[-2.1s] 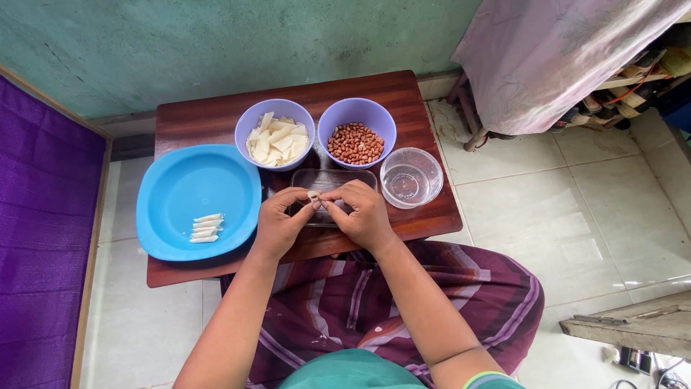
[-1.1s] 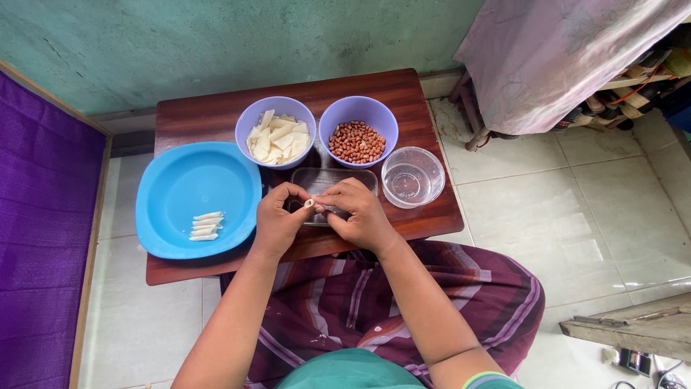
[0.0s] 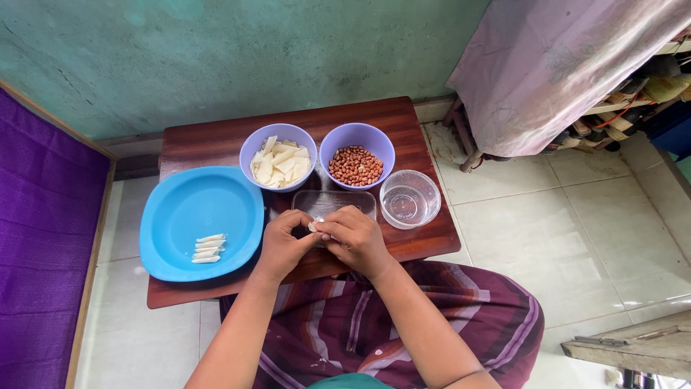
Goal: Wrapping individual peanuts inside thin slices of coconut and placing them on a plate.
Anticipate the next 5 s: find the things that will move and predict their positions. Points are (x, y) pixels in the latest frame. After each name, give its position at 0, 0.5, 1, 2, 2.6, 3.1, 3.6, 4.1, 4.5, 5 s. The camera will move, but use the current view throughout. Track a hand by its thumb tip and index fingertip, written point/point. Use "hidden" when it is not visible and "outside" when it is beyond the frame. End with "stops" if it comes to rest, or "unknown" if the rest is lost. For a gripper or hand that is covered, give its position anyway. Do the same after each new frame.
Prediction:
left hand: (328, 233)/(314, 234) (325, 232)/(320, 227) (324, 230)/(322, 226) (320, 230)/(316, 221) (321, 230)/(316, 217) (320, 231)/(318, 216) (318, 231)/(311, 214) stops
right hand: (321, 230)/(316, 226) (322, 225)/(318, 224) (325, 227)/(321, 224) (320, 225)/(318, 219) (321, 225)/(317, 223) (321, 228)/(318, 226) (328, 231)/(322, 210) (332, 223)/(339, 230) (327, 226)/(328, 218) (327, 226)/(327, 219)

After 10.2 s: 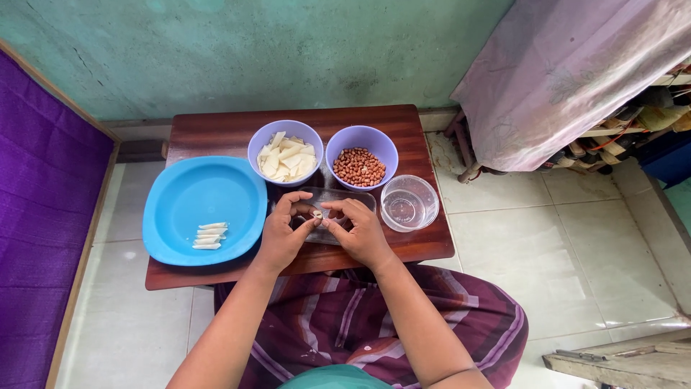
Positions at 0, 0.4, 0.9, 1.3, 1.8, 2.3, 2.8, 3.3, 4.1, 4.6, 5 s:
left hand: (318, 223)/(312, 198) (316, 223)/(317, 201) (317, 223)/(320, 206) (318, 224)/(322, 206) (317, 225)/(322, 207) (319, 225)/(324, 207) (320, 225)/(324, 208) (320, 227)/(324, 209) (320, 227)/(325, 209) (319, 221)/(320, 207) (319, 219)/(315, 206)
right hand: (322, 221)/(320, 208) (320, 222)/(321, 214) (319, 224)/(318, 214) (321, 225)/(319, 217) (324, 223)/(322, 217) (323, 224)/(324, 220) (322, 225)/(323, 219) (322, 225)/(323, 222) (319, 226)/(322, 222) (322, 222)/(324, 215) (321, 222)/(324, 214)

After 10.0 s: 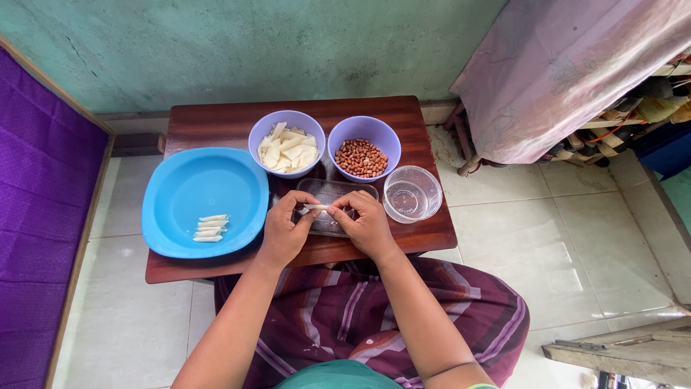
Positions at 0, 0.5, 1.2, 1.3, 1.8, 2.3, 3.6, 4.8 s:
white coconut slice rolled around peanut: (317, 206) (319, 205) (318, 205) (318, 206) (329, 215) (260, 219) (222, 204) (222, 206)
left hand: (318, 211)/(318, 207) (319, 210)/(317, 206) (317, 210)/(316, 206) (317, 210)/(316, 206) (322, 217)/(326, 219) (248, 226)/(250, 223) (212, 204)/(216, 202) (213, 208)/(216, 201)
right hand: (328, 207)/(333, 212) (328, 207)/(335, 211) (330, 206)/(335, 211) (329, 206)/(335, 212) (328, 224)/(332, 218) (274, 227)/(272, 219) (229, 204)/(235, 201) (230, 205)/(235, 203)

